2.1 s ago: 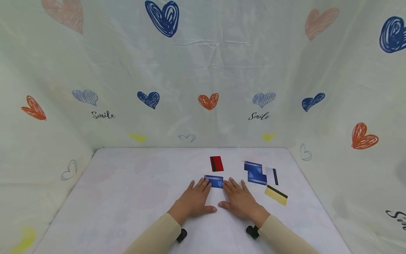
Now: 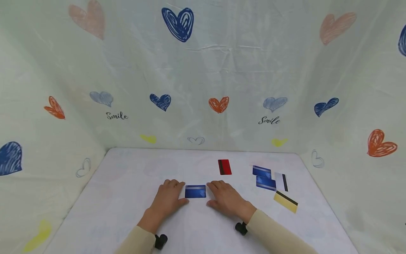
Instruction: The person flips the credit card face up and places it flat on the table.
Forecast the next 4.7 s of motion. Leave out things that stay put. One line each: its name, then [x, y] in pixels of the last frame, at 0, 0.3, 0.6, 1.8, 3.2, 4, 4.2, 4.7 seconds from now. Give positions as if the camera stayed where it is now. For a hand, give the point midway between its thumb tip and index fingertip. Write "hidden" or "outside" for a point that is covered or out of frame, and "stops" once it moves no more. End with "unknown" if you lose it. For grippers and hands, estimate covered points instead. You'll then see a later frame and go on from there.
left hand: [184, 195] [187, 194] [188, 194] [184, 191] [195, 188] [188, 188] [186, 190] [184, 189]
right hand: [204, 197] [200, 194] [200, 194] [200, 192] [194, 191] [200, 187] stops

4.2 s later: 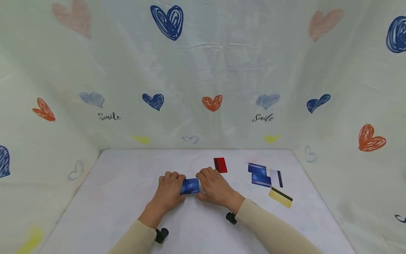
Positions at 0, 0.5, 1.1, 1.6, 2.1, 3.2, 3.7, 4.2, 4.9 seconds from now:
blue VIP card: [190, 186] [190, 186] [188, 187] [189, 187] [190, 188] [169, 180] [159, 180] stops
left hand: [182, 189] [180, 189] [178, 189] [179, 189] [179, 191] [171, 200] [161, 199] [160, 199] unknown
right hand: [194, 187] [195, 188] [194, 188] [194, 189] [195, 189] [173, 193] [164, 192] [164, 193] [213, 175]

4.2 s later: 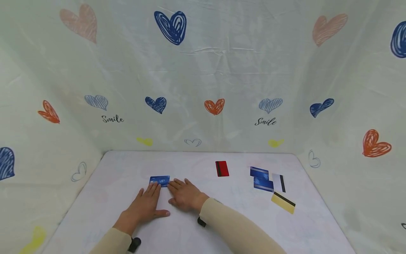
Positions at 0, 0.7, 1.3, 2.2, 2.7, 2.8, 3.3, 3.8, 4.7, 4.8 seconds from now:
red VIP card: [222, 169] [222, 169] [211, 176] [200, 197] stops
right hand: [166, 195] [215, 178] [209, 185] [201, 206] [203, 202] [205, 200] stops

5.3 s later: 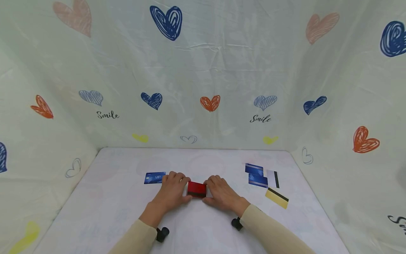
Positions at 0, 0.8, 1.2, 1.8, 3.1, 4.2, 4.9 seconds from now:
left hand: [188, 191] [195, 187] [196, 190] [194, 192] [186, 194] [185, 196] [192, 208]
right hand: [201, 194] [197, 192] [195, 192] [200, 191] [200, 193] [199, 195] [197, 207]

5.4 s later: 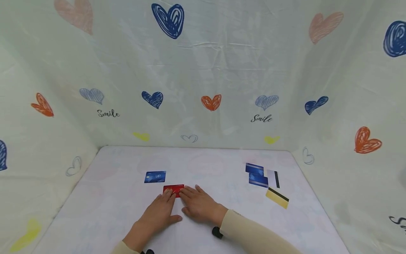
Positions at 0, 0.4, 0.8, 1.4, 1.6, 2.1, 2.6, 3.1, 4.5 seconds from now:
red VIP card: [173, 190] [158, 191] [153, 191] stops
blue VIP card: [254, 169] [254, 169] [254, 169] [254, 169] [254, 169] [254, 169] [255, 169] [247, 168] [199, 189]
left hand: [175, 210] [159, 211] [154, 210] stops
right hand: [178, 205] [162, 206] [157, 206] unknown

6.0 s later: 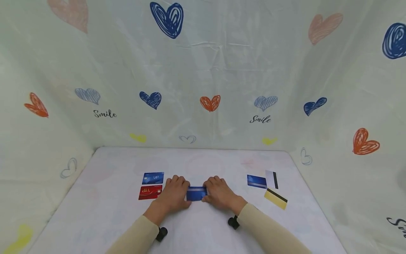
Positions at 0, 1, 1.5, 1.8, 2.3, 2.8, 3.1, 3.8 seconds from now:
blue VIP card: [197, 193] [199, 187] stops
left hand: [188, 197] [198, 188] [197, 189] [194, 187] [189, 188] stops
right hand: [201, 195] [198, 192] [196, 190] [197, 190] [201, 187] stops

